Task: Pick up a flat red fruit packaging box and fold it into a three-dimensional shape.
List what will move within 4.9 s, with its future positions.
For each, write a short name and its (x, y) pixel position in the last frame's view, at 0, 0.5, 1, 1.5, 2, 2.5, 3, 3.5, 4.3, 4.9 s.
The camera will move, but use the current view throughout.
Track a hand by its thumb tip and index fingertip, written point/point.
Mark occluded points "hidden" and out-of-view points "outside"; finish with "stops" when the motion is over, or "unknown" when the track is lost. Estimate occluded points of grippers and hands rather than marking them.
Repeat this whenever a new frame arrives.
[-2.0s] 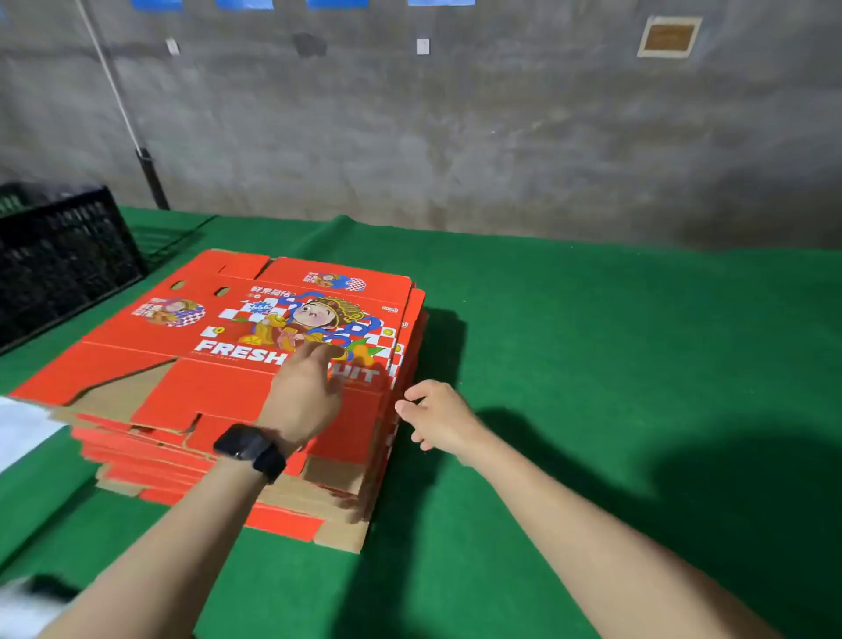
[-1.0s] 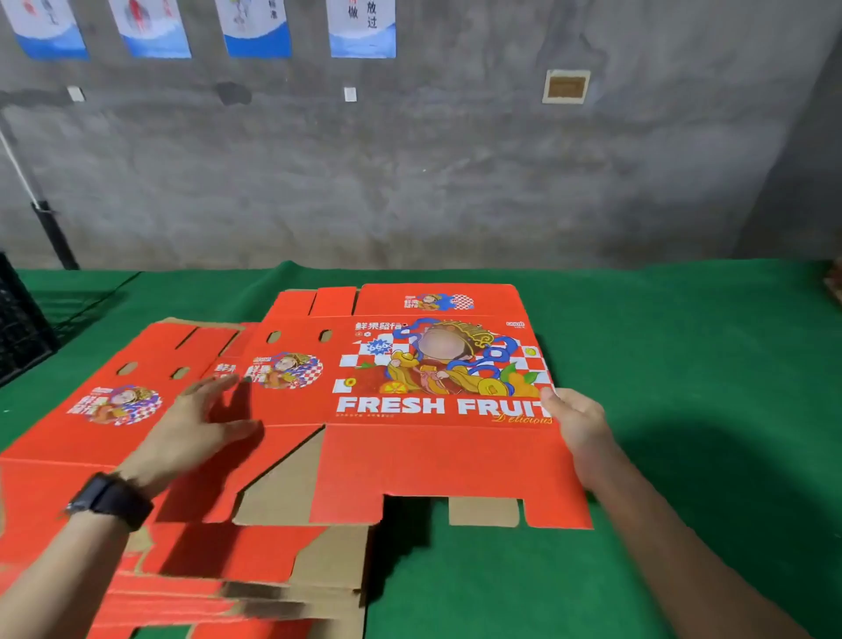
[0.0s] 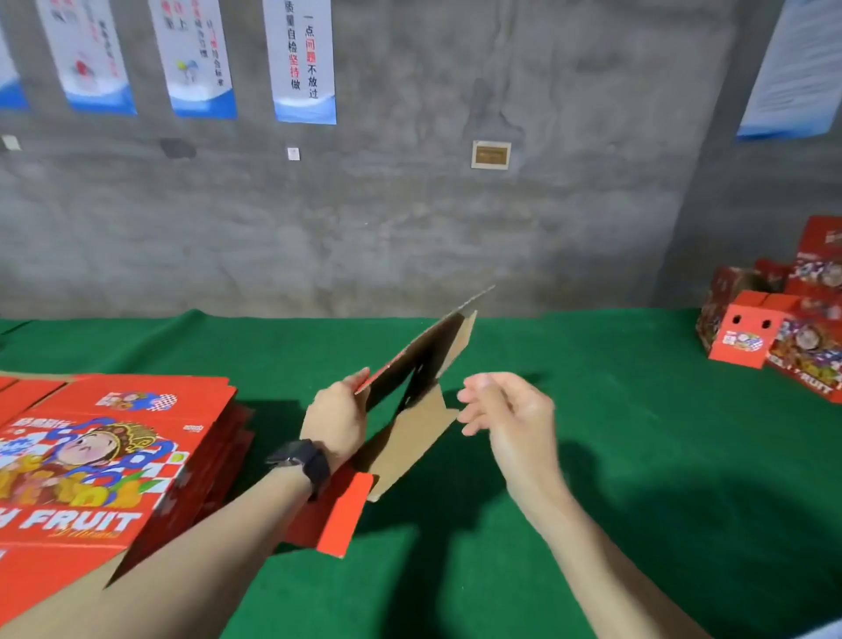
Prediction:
red fruit packaging box: (395, 422) (370, 443) (348, 475) (354, 489) (359, 439) (365, 471) (376, 468) (379, 470) (382, 466) (353, 502)
left hand: (359, 386)/(366, 361) (334, 393)/(338, 398) (256, 418)/(210, 367) (285, 440)/(293, 361) (286, 430)/(267, 417) (282, 392)/(272, 381) (285, 448)/(304, 396) (319, 441)/(332, 413) (328, 404)/(339, 362) (296, 415)/(308, 399)
right hand: (476, 384)/(467, 389) (342, 452)/(334, 386) (432, 420)/(422, 406) (450, 431)/(442, 401) (479, 410)/(469, 405) (471, 396)/(469, 419) (462, 435)/(503, 362) (471, 407)/(444, 353) (452, 414)/(443, 387) (439, 436)/(427, 400)

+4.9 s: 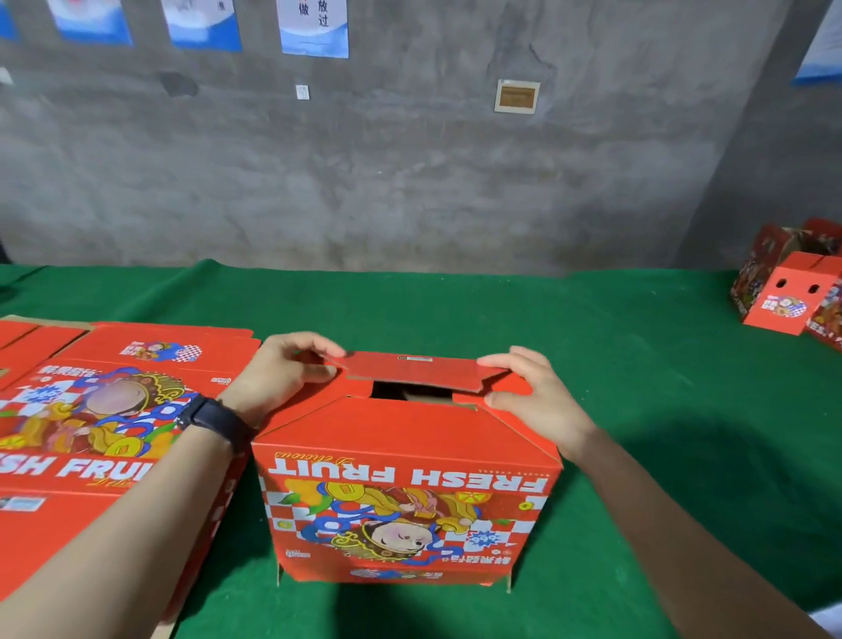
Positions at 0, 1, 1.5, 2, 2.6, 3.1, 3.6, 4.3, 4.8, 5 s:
red fruit packaging box: (405, 468) (398, 476) (396, 457) (409, 336) (417, 423) (410, 406) (470, 399) (573, 372) hidden hidden
left hand: (332, 373)/(346, 356) (350, 385)/(319, 353) (328, 353)/(286, 367) (320, 409)/(320, 366) (369, 421)/(348, 420) (370, 355)/(366, 357) (416, 410)/(437, 369) (560, 418)/(575, 373) unknown
right hand: (485, 399)/(474, 361) (476, 344)/(475, 356) (490, 348)/(477, 394) (472, 416)/(491, 360) (458, 481)/(491, 438) (439, 478)/(440, 464) (457, 508)/(449, 458) (547, 471)/(561, 438) unknown

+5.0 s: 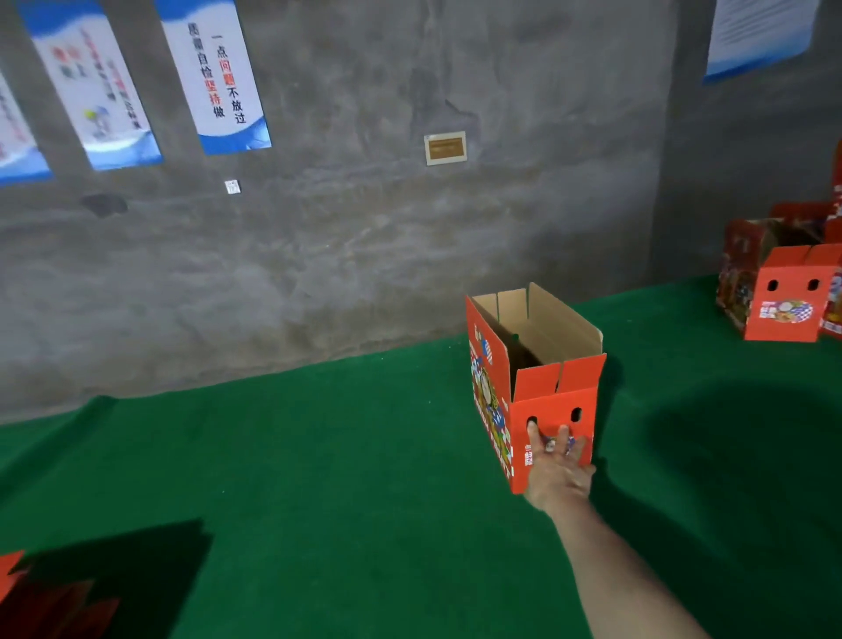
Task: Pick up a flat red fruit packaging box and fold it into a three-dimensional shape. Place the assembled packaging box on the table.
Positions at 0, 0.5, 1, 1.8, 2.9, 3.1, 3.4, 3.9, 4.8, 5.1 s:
red fruit packaging box: (8, 569) (8, 569) (8, 569) outside (275, 492) (302, 558) (309, 623) (289, 630) (312, 629) outside

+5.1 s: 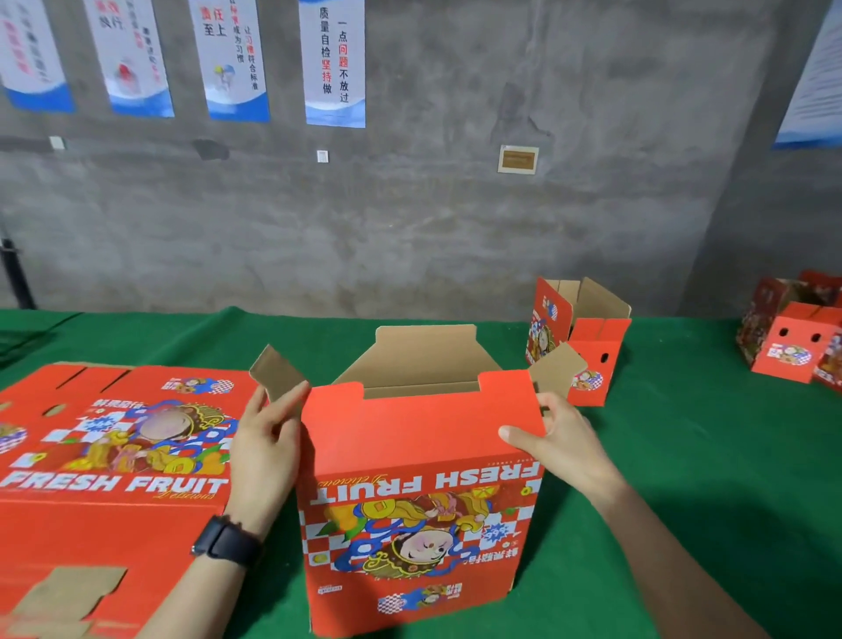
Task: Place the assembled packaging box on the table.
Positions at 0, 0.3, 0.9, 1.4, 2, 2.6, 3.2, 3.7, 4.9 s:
red fruit packaging box: (421, 481) (424, 482) (439, 492) (433, 486) (436, 485) (443, 495) (440, 517) (443, 520) (435, 508)
left hand: (291, 414)/(296, 378) (323, 417)/(301, 382) (336, 436)/(334, 378) (369, 402)/(366, 372) (382, 407)/(392, 363) (395, 412)/(400, 357) (379, 413)/(399, 411) (416, 456)/(411, 392) (368, 392)/(335, 438)
right hand: (498, 430)/(518, 411) (514, 414)/(538, 369) (523, 446)/(532, 426) (459, 420)/(451, 376) (589, 376)/(601, 354) (507, 410)/(503, 423) (505, 410)/(504, 424) (478, 444)/(497, 410) (520, 398)/(513, 436)

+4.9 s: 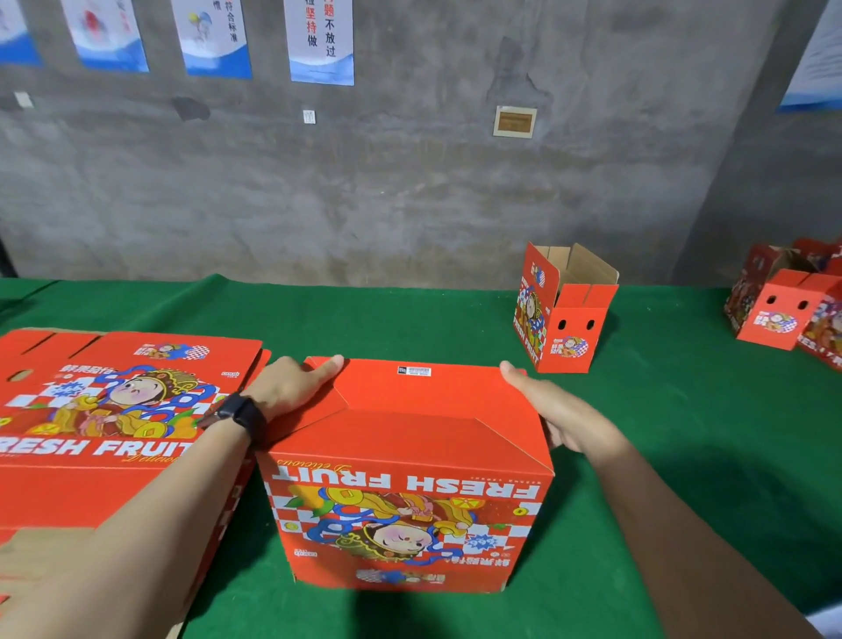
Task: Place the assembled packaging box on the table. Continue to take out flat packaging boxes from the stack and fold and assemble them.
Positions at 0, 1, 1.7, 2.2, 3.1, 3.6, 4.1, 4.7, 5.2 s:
red fruit packaging box: (408, 468) (412, 380) (415, 419) (424, 415) (529, 369) hidden hidden (513, 303) (513, 303)
left hand: (341, 354)/(308, 400) (375, 399)/(376, 409) (413, 466)/(391, 415) (409, 428)/(396, 400) (504, 405)/(492, 363) unknown
right hand: (496, 360)/(490, 398) (433, 459)/(459, 394) (427, 516)/(415, 472) (438, 522)/(410, 470) (525, 452)/(515, 420) unknown

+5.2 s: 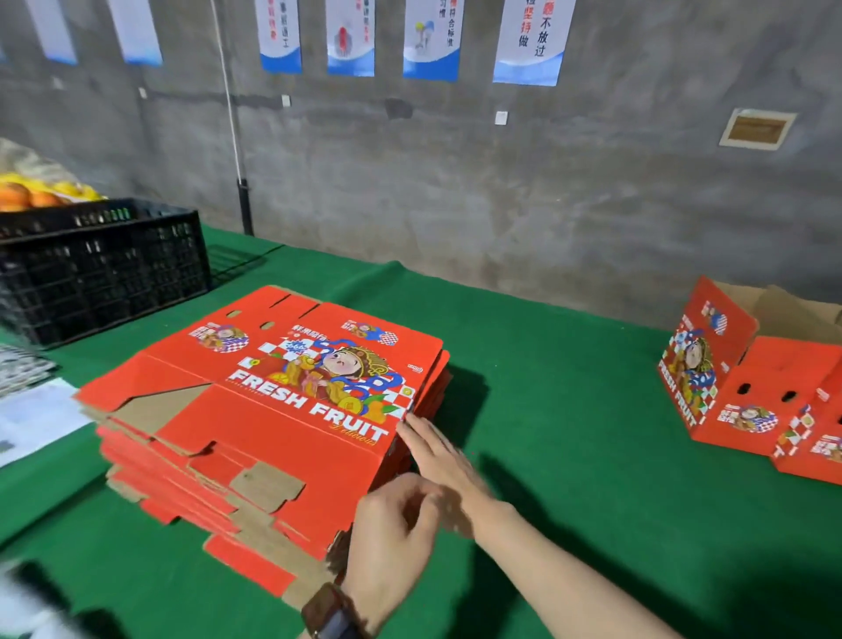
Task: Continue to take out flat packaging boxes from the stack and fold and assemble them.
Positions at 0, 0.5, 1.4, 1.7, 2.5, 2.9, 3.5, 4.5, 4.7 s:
red fruit packaging box: (270, 402) (292, 394) (565, 331) (609, 431) (568, 434) (529, 434) (548, 464) (603, 529) (581, 503)
left hand: (428, 508)/(446, 517) (338, 444)/(349, 451) (548, 399)/(536, 359) (588, 366)/(566, 323) (694, 468)/(704, 438) (507, 335)/(532, 367) (484, 317)/(508, 344) (535, 447)/(493, 452) (523, 439)/(483, 446)
right hand: (412, 467)/(406, 418) (363, 493)/(339, 450) (787, 363)/(788, 360) outside (394, 535)/(407, 514) (677, 421)/(744, 387) (730, 423)/(731, 414) outside (834, 503)/outside

